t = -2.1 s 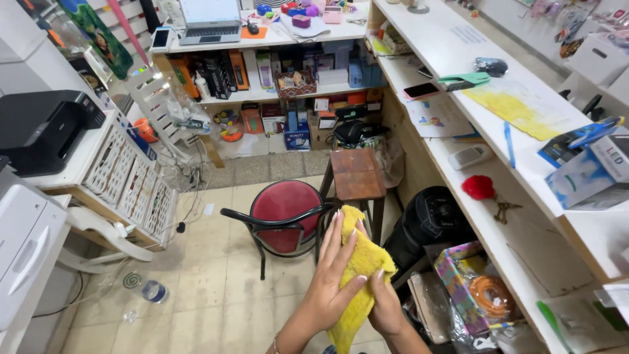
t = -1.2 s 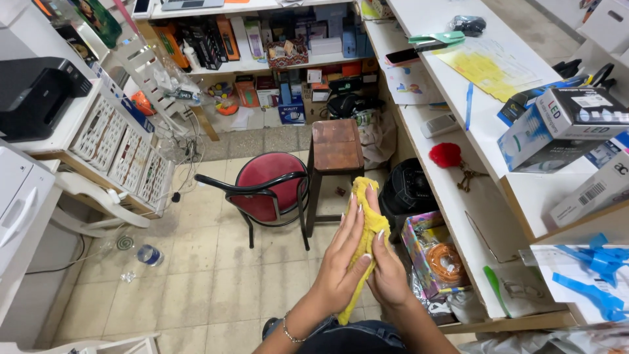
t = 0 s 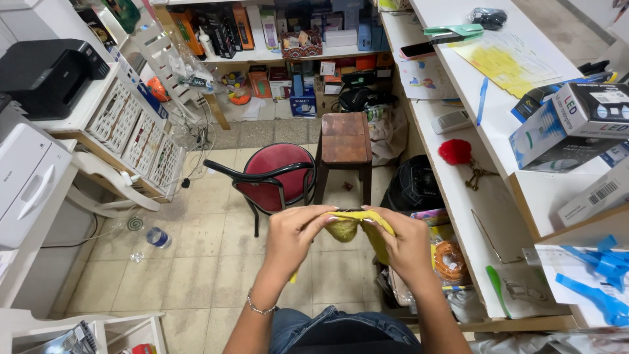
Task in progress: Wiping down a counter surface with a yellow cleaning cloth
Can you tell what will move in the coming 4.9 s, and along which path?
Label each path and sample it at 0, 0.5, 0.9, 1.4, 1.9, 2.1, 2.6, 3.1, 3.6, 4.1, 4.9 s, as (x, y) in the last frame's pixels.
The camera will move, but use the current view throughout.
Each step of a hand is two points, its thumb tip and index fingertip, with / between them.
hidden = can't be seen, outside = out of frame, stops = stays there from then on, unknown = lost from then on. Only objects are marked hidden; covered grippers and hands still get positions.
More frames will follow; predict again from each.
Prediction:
yellow cleaning cloth: (354, 226) (349, 245) (360, 244) (339, 226) (351, 249) (362, 243) (349, 249) (361, 226) (359, 249) (340, 214) (345, 247)
left hand: (333, 216)/(338, 212) (314, 209)/(319, 213) (332, 217)/(329, 184) (312, 208)/(308, 204) (343, 248)/(360, 245) (340, 242)/(352, 224) (319, 223)/(325, 219) (365, 248)/(362, 213) (363, 238)/(359, 215) (343, 222)/(350, 209) (339, 216)/(334, 203)
right hand: (369, 221)/(364, 212) (356, 242)/(363, 239) (364, 226)/(353, 221) (393, 228)/(374, 210) (356, 256)/(343, 226) (383, 246)/(357, 224) (363, 245)/(367, 217) (381, 236)/(376, 231) (394, 230)/(388, 214) (361, 234)/(360, 220) (370, 222)/(363, 210)

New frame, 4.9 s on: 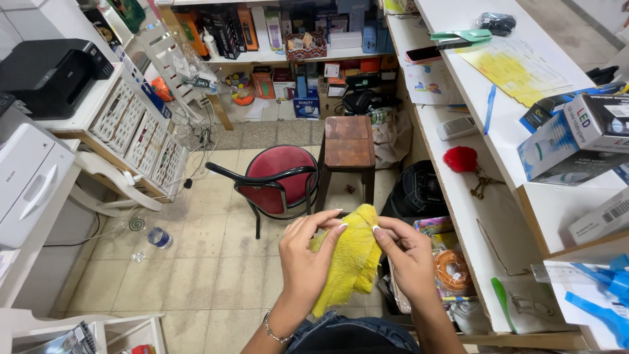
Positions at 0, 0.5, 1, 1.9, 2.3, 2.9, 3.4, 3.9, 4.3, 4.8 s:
yellow cleaning cloth: (349, 258) (358, 244) (359, 244) (322, 261) (364, 272) (343, 263) (368, 264) (344, 260) (357, 197) (339, 262)
left hand: (344, 227)/(339, 213) (375, 243)/(361, 210) (310, 212)/(317, 213) (350, 246)/(355, 243) (351, 259)/(355, 236) (365, 262)/(343, 228) (298, 235)/(306, 232) (284, 200)/(288, 205) (358, 235)/(348, 198) (320, 240)/(339, 237)
right hand: (375, 232)/(367, 219) (382, 226)/(383, 228) (401, 219)/(400, 220) (340, 260)/(339, 220) (369, 248)/(371, 242) (373, 246)/(377, 241) (393, 261)/(401, 265) (393, 235)/(396, 222) (370, 227)/(378, 198) (358, 264)/(384, 185)

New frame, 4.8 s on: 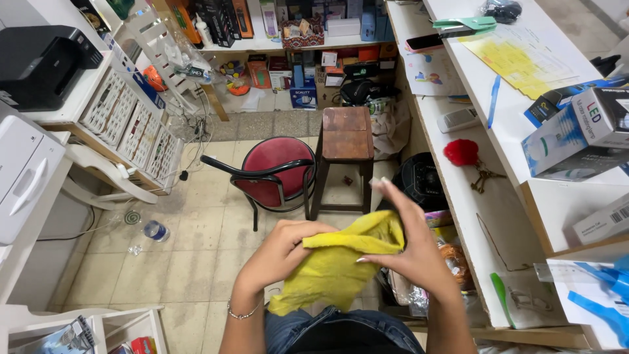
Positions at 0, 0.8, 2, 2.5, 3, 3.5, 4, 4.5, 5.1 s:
yellow cleaning cloth: (339, 261) (347, 262) outside outside outside hidden hidden outside outside
left hand: (320, 238)/(339, 235) (341, 242)/(342, 241) outside outside unknown
right hand: (359, 262)/(386, 181) (372, 252)/(365, 222) outside unknown

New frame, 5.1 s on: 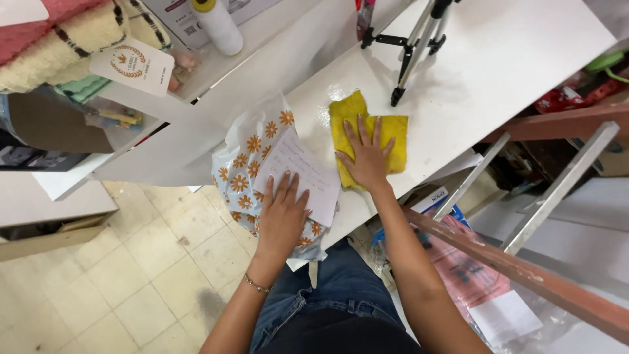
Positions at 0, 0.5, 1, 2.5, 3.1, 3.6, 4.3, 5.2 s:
yellow cleaning cloth: (368, 140) (348, 139) stops
daisy-print plastic package with a paper note: (275, 182) (275, 183) (287, 179) outside (422, 351) (466, 311) (471, 282) (440, 277)
left hand: (310, 211)/(307, 192) (299, 204)/(295, 188) (290, 230)/(293, 198) outside (476, 337)/(482, 337) (466, 307)/(465, 287) (466, 320)/(465, 292) (440, 283)/(414, 264)
right hand: (338, 151)/(345, 122) (299, 166)/(305, 132) (308, 190)/(310, 175) outside outside (499, 342)/(500, 340) (500, 319)/(505, 316) (492, 321)/(491, 316)

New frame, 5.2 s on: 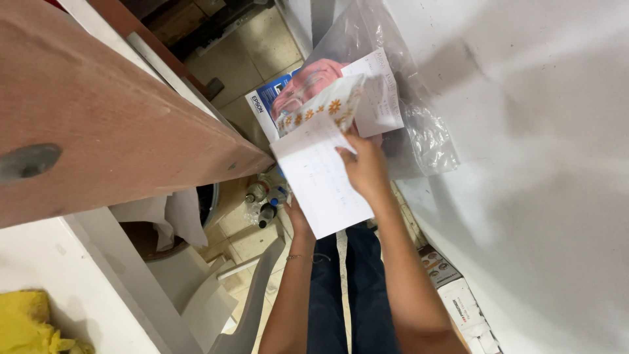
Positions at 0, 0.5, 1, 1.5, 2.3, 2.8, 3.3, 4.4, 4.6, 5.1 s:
yellow cleaning cloth: (34, 326) (34, 326) (34, 326) (34, 326) (34, 326) (34, 326) (34, 326) outside outside outside
daisy-print plastic package with a paper note: (320, 152) (320, 143) (306, 147) (306, 145) (302, 148) (310, 139) stops
left hand: (298, 187)/(284, 201) (308, 177)/(299, 177) (320, 170)/(298, 163) (331, 172)/(313, 152) (327, 180)/(315, 155) (271, 253)/(252, 222) outside outside outside outside
right hand: (337, 149)/(332, 144) (342, 136)/(346, 129) (323, 140)/(326, 132) (326, 137)/(329, 136) (323, 157)/(328, 142) (264, 249)/(254, 224) outside outside outside outside

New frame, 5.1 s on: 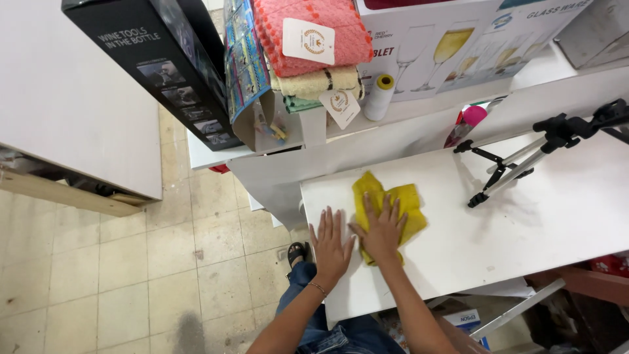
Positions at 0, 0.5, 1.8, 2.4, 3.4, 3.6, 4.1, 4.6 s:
yellow cleaning cloth: (387, 214) (421, 224) (414, 230) (442, 243) (402, 237) (371, 252) (388, 252) (393, 251)
left hand: (355, 237)/(339, 211) (339, 228)/(331, 206) (342, 229)/(334, 209) (338, 227)/(330, 209) stops
right hand: (351, 226)/(366, 195) (388, 219)/(400, 210) (383, 229)/(385, 210) (417, 242)/(416, 229) (382, 234)/(377, 225) (349, 253)/(343, 242) (363, 250)/(361, 232) (370, 247)/(366, 230)

